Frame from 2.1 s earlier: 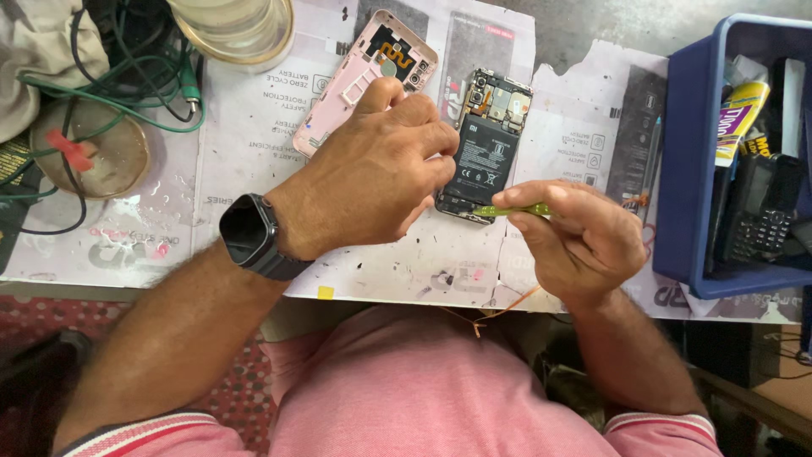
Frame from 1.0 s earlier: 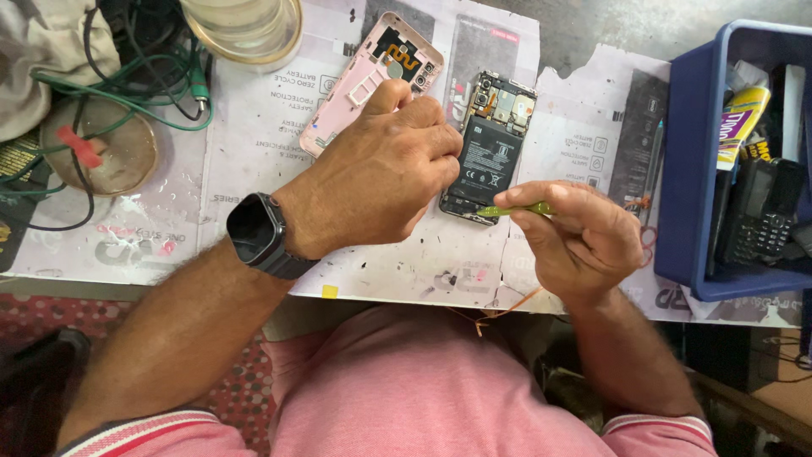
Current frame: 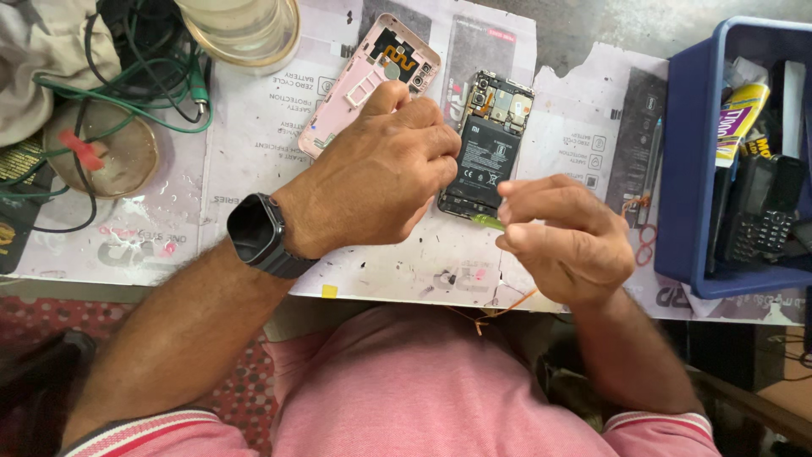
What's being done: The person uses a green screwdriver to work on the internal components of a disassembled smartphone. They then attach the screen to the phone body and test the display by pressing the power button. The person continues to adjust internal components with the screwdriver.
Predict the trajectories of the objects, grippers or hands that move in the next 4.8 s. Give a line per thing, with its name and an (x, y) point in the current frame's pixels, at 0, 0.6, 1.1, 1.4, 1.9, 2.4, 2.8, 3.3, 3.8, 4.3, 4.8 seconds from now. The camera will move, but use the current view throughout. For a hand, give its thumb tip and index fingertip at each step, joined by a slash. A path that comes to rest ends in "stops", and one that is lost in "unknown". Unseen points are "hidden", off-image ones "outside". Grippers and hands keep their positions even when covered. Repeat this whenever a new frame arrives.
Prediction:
green screwdriver: (490, 223) (500, 211) (506, 212) (515, 206) (549, 199) (522, 135) (530, 127) (540, 111) (539, 104) stops
opened smartphone body with black battery: (487, 147) (487, 147) (487, 146) (487, 144) (490, 136) (505, 115) (514, 120) (511, 114) (503, 109) (495, 104) (497, 97)
left hand: (432, 187)/(437, 181) (432, 207)/(447, 194) (429, 205)/(446, 190) (435, 210)/(454, 193) (454, 198)/(459, 203) (475, 208)/(488, 196) (496, 203)/(500, 188) (485, 190)/(510, 169) (489, 182)/(503, 169) (479, 178)/(499, 158) (490, 172)/(505, 156)
right hand: (493, 236)/(510, 227) (511, 212)/(534, 195) (516, 213)/(543, 195) (528, 209)/(559, 188) (557, 197)/(597, 175) (535, 118)/(542, 76) (539, 123)/(545, 81) (532, 126)/(538, 81) (528, 122)/(538, 76) stops

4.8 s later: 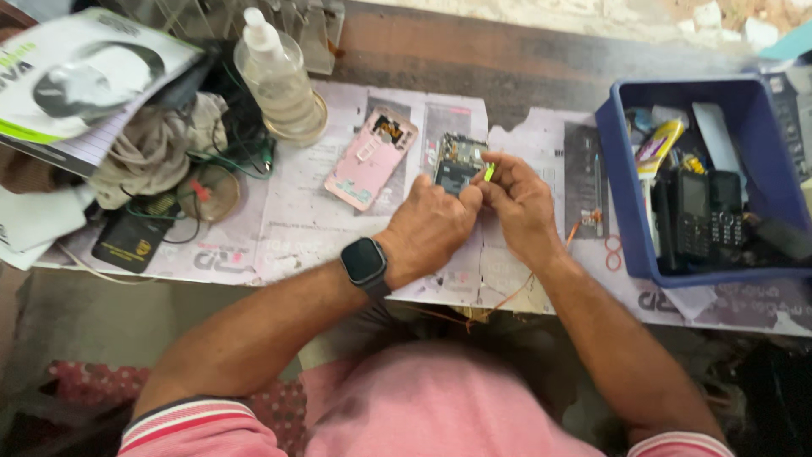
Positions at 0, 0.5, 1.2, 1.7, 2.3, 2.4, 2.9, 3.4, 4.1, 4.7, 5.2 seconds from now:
green screwdriver: (488, 174) (476, 201) (499, 189) (494, 199) (496, 190) (495, 192) (492, 191) (508, 187) (486, 201) (473, 208) (449, 201)
opened smartphone body with black battery: (455, 171) (453, 186) (453, 186) (447, 179) (451, 177) (453, 178) (453, 176) (452, 177) (451, 182) stops
left hand: (458, 216)/(464, 203) (417, 201)/(425, 176) (381, 175)/(386, 165) (413, 218)/(430, 195) (433, 228)/(436, 212) (432, 228)/(435, 213) (436, 219)/(435, 209) (418, 227)/(440, 187) (420, 219)/(437, 150) (417, 215)/(435, 153) (406, 204)/(436, 154)
right hand: (483, 185)/(482, 157) (479, 190)/(481, 161) (507, 185)/(522, 156) (503, 197)/(520, 182) (497, 184)/(517, 159) (495, 183)/(513, 160) (492, 178)/(507, 159) (510, 171)/(528, 155) (490, 200)/(518, 174) (481, 212)/(506, 177) (457, 207)/(477, 168)

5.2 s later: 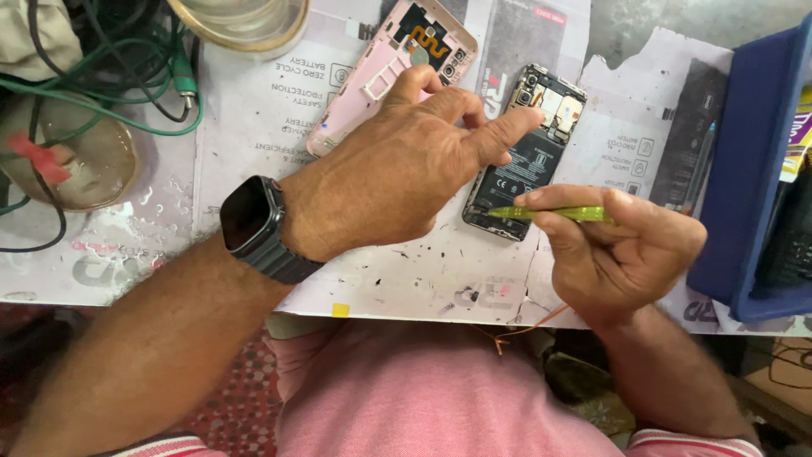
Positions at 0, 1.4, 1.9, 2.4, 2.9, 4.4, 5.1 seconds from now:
green screwdriver: (546, 213) (509, 227) (506, 228) (509, 225) (506, 223) (526, 226) (509, 215)
opened smartphone body with black battery: (527, 154) (512, 153) (522, 153) (528, 153) (528, 151) (555, 147) (535, 138)
left hand: (449, 171)/(534, 103) (453, 166)/(532, 104) (440, 171)/(529, 102) (463, 203)/(530, 121) (452, 185)/(527, 115) (465, 184)/(553, 109) (442, 153)/(537, 99)
right hand: (550, 217)/(630, 183) (541, 237)/(557, 229) (513, 255)/(541, 235) (511, 254)/(542, 232) (519, 235)/(532, 231) (548, 230)/(555, 223) (530, 226)/(541, 231)

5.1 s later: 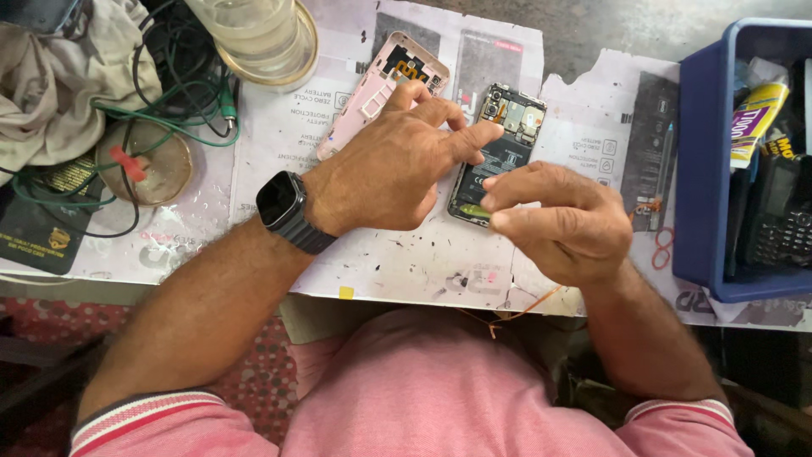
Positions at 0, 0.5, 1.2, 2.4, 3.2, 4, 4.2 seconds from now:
green screwdriver: (476, 212) (480, 206) (507, 192) (555, 196) (542, 157) (549, 160) (562, 152)
opened smartphone body with black battery: (499, 155) (496, 157) (498, 157) (501, 149) (515, 139) (503, 147) (502, 145)
left hand: (429, 175)/(497, 125) (426, 181)/(495, 127) (432, 191)/(470, 171) (457, 215)/(470, 175) (486, 211)/(494, 188) (474, 213)/(474, 196) (473, 216)/(472, 201)
right hand: (497, 222)/(499, 220) (501, 205)/(499, 191) (527, 195)/(548, 169) (565, 198)/(601, 173) (553, 147)/(571, 110) (558, 147)/(582, 114) (576, 138)/(603, 109)

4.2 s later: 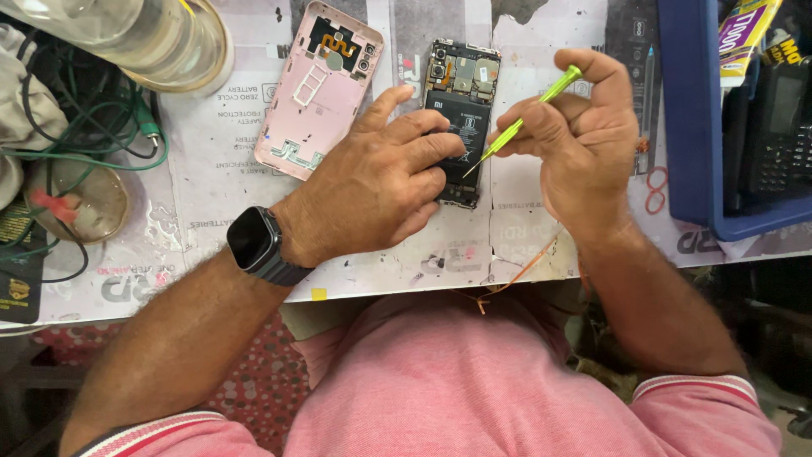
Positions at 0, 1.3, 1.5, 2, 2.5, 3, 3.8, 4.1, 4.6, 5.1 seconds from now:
green screwdriver: (523, 121) (552, 108) (550, 111) (549, 112) (554, 115) (554, 112) (571, 83) (544, 99) (474, 127) (468, 123)
black plastic speaker cover strip: (458, 196) (321, 132) (320, 131) (314, 128) (315, 111) (310, 108) stops
left hand: (433, 208)/(429, 193) (304, 139)/(294, 120) (303, 136)/(295, 115) (300, 133)/(292, 112) (298, 122)/(287, 102) (301, 119)/(293, 88) (419, 212)/(417, 168) (414, 207)/(414, 174) (422, 216)/(420, 165) (420, 217)/(418, 168)
right hand: (533, 104)/(561, 63) (563, 95)/(589, 59) (562, 94)/(586, 59) (561, 95)/(586, 64) (563, 102)/(593, 67) (566, 98)/(595, 63) (561, 110)/(573, 64) (532, 127)/(534, 103) (463, 138)/(446, 96) (469, 132)/(442, 87)

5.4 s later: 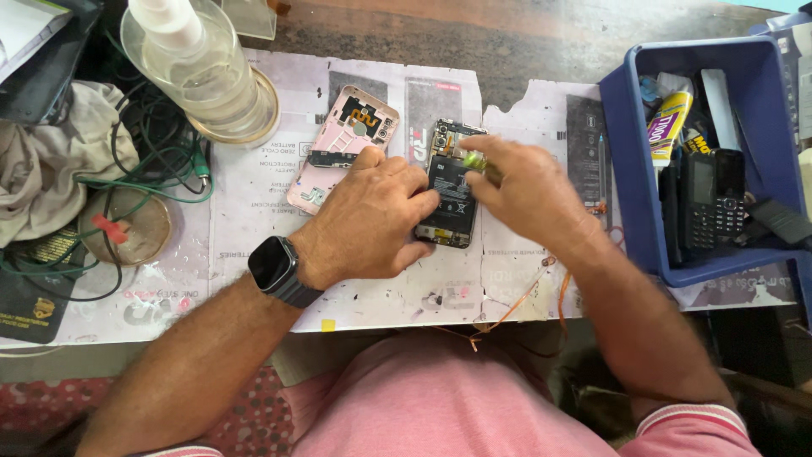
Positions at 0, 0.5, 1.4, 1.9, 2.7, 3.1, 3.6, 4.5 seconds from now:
green screwdriver: (477, 163) (492, 130) (549, 101) (641, 142) (566, 224) (603, 157) (583, 164) (561, 169)
opened smartphone body with black battery: (452, 184) (454, 181) (469, 174) (484, 177) (499, 172) (507, 190) (500, 208) (502, 213)
left hand: (425, 254)/(427, 209) (423, 246)/(425, 209) (452, 197)/(429, 121) (487, 168)/(516, 174) (491, 167)/(524, 181) (494, 194)/(528, 171) (488, 180)/(513, 172) (490, 186)/(511, 179)
right hand: (470, 177)/(460, 142) (466, 153)/(477, 118) (505, 130)/(509, 108) (595, 141)/(575, 153) (519, 205)/(530, 187) (539, 164)/(551, 134) (525, 170)/(536, 141) (510, 179)/(517, 151)

